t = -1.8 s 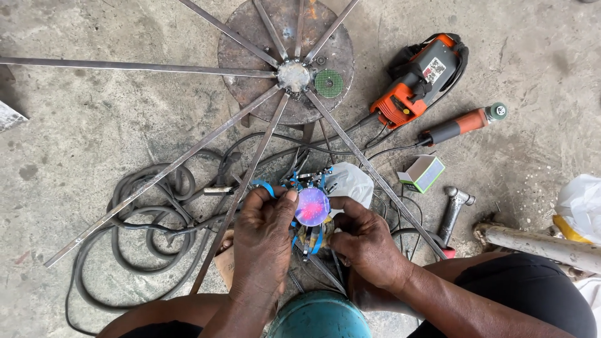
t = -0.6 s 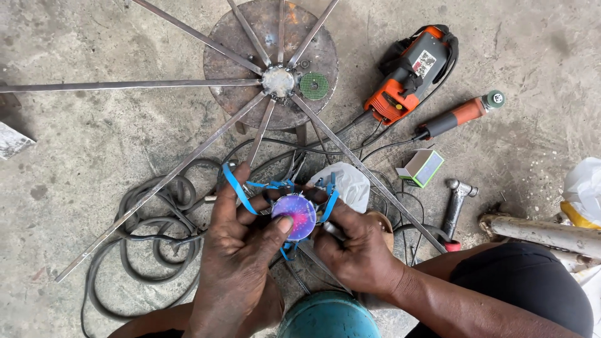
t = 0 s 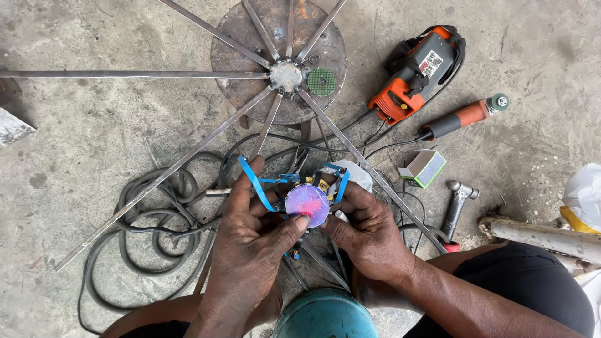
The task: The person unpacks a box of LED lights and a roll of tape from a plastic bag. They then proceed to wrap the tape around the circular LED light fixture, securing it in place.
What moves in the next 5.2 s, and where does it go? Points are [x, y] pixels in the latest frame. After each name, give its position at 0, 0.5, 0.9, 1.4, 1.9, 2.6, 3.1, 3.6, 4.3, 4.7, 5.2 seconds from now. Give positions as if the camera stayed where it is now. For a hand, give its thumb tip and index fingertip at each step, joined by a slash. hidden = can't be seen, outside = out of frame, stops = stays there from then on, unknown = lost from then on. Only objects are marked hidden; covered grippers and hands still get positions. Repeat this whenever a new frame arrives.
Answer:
round purple LED light fixture with dangling strips: [306, 206] [305, 205] [302, 202] [309, 202] [316, 199] [321, 192] [321, 191] [321, 187] [320, 188] [318, 190] [306, 185]
left hand: [304, 220]/[260, 161] [302, 217]/[263, 161] [300, 212]/[264, 162] [307, 213]/[270, 159] [275, 190]/[271, 160] [309, 193]/[310, 192] [272, 173]/[318, 200] [306, 186]/[309, 195] [324, 188]/[317, 185] [321, 189]/[314, 183] [306, 186]/[300, 183]
right hand: [318, 220]/[315, 186] [323, 226]/[317, 185] [323, 218]/[320, 202] [326, 210]/[326, 215] [331, 202]/[336, 214] [331, 194]/[338, 203] [335, 195]/[342, 201] [332, 191]/[340, 199] [331, 192]/[341, 205] [330, 194]/[340, 207] [330, 195]/[329, 206]

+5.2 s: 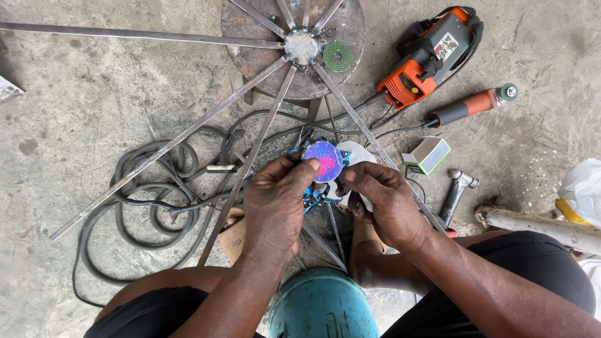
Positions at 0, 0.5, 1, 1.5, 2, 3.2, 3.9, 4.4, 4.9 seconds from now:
round purple LED light fixture with dangling strips: [322, 161] [302, 142] [314, 155] [332, 187] [332, 188] [356, 220] [352, 208] [335, 183] [335, 182]
small white tube: hidden hidden hidden [386, 171] [374, 174] [399, 174] hidden hidden hidden
left hand: [323, 162]/[316, 159] [298, 142]/[293, 143] [313, 155]/[307, 147] [323, 186]/[320, 168] [325, 187]/[320, 172] [349, 222]/[347, 202] [347, 209]/[344, 201] [332, 182]/[328, 169] [337, 178]/[332, 177]
right hand: [346, 172]/[344, 184] [354, 186]/[348, 158] [366, 167]/[359, 142] [366, 175]/[358, 167] [357, 183]/[348, 167] [393, 189]/[381, 164] [399, 171]/[383, 171] [362, 182]/[359, 182] [342, 178]/[348, 180]

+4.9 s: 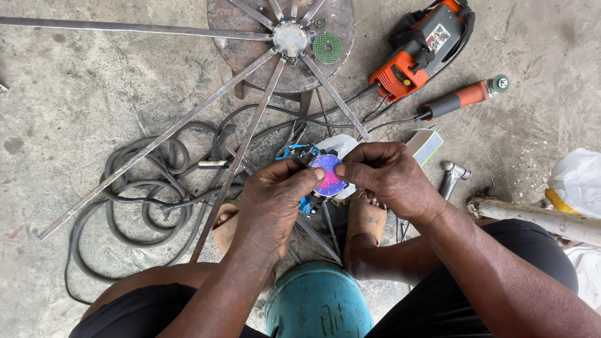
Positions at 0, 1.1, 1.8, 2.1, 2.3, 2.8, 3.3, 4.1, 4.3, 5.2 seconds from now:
round purple LED light fixture with dangling strips: [327, 176] [338, 187] [341, 190] [342, 189] [341, 189] [341, 189] [328, 180] [334, 182] [336, 185] [359, 218]
small white tube: hidden [383, 178] [399, 166] [377, 167] [375, 166] [373, 164] [369, 162] [363, 158] [361, 157] [392, 174]
left hand: [329, 171]/[324, 171] [338, 195]/[336, 183] [336, 193]/[331, 179] [337, 191]/[334, 178] [337, 192]/[335, 176] [337, 190]/[336, 175] [325, 177]/[327, 173] [329, 181]/[331, 170] [333, 189]/[331, 177] [354, 220]/[362, 202]
right hand: [335, 172]/[340, 174] [357, 190]/[358, 181] [375, 198]/[376, 156] [350, 216]/[356, 162] [350, 212]/[354, 164] [349, 211]/[352, 164] [334, 212]/[338, 153] [337, 207]/[340, 157] [337, 204]/[346, 159] [387, 190]/[373, 176]

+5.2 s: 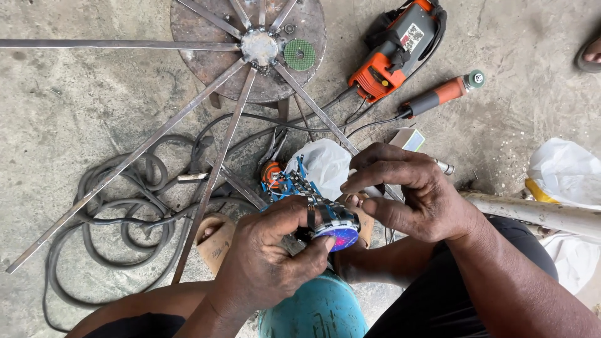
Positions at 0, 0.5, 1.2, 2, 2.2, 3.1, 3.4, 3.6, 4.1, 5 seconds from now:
round purple LED light fixture with dangling strips: [335, 235] [332, 228] [324, 210] [316, 201] [317, 202] [315, 195] [315, 196] [315, 195] [318, 196] [330, 216]
small white tube: [366, 186] hidden hidden hidden hidden hidden hidden hidden [346, 169] hidden
left hand: [330, 237]/[337, 218] [326, 229]/[334, 213] [322, 211]/[326, 204] [318, 195]/[319, 190] [320, 193]/[321, 189] [317, 192]/[319, 188] [319, 191]/[321, 186] [320, 191]/[321, 185] [317, 200]/[316, 193] [324, 220]/[326, 204]
right hand: [362, 203]/[348, 190] [342, 231]/[340, 206] [338, 204]/[332, 182] [320, 220]/[320, 180] [320, 219]/[320, 179] [316, 218]/[316, 174] [313, 218]/[312, 173] [313, 216]/[313, 173] [329, 216]/[327, 170] [359, 202]/[351, 187]

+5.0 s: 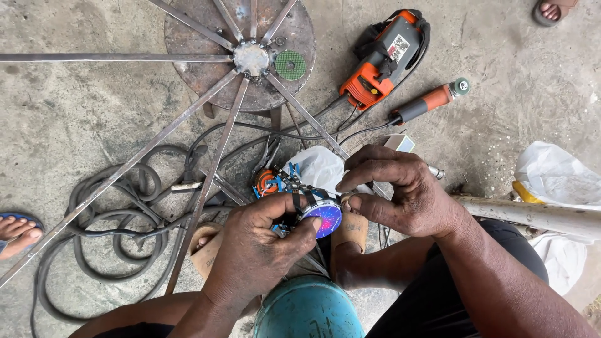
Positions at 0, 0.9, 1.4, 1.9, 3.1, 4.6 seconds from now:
round purple LED light fixture with dangling strips: [321, 219] [324, 223] [325, 227] [332, 249] [320, 214] [323, 176]
left hand: [315, 223]/[317, 207] [320, 223]/[325, 211] [322, 225]/[325, 218] [328, 248]/[336, 240] [305, 197]/[301, 193] [280, 190]/[303, 173]
right hand: [349, 204]/[341, 190] [337, 220]/[335, 207] [337, 218]/[338, 210] [341, 218]/[328, 213] [327, 201]/[329, 195] [326, 168]/[333, 161]

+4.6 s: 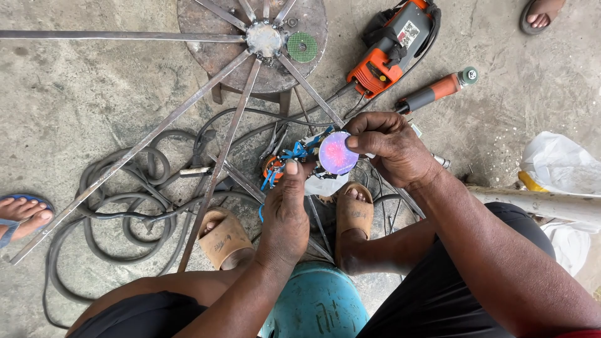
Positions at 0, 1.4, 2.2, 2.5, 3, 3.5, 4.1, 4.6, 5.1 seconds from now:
round purple LED light fixture with dangling strips: [338, 153] [327, 156] [323, 158] [321, 158] [320, 159] [323, 159] [327, 163] stops
left hand: [298, 163]/[318, 151] [324, 164]/[314, 154] [324, 158]/[317, 157] [319, 157]/[314, 158] [317, 157]/[311, 159] [322, 158]/[316, 162] [327, 158]/[320, 160] [331, 162]/[320, 157] [323, 163]/[313, 157]
right hand: [341, 145]/[348, 139] [334, 144]/[341, 146] [330, 147]/[337, 148] [328, 149]/[335, 150] [335, 172]/[331, 133] [322, 178]/[319, 136] [329, 179]/[323, 142] [329, 178]/[326, 140] [326, 177]/[327, 137]

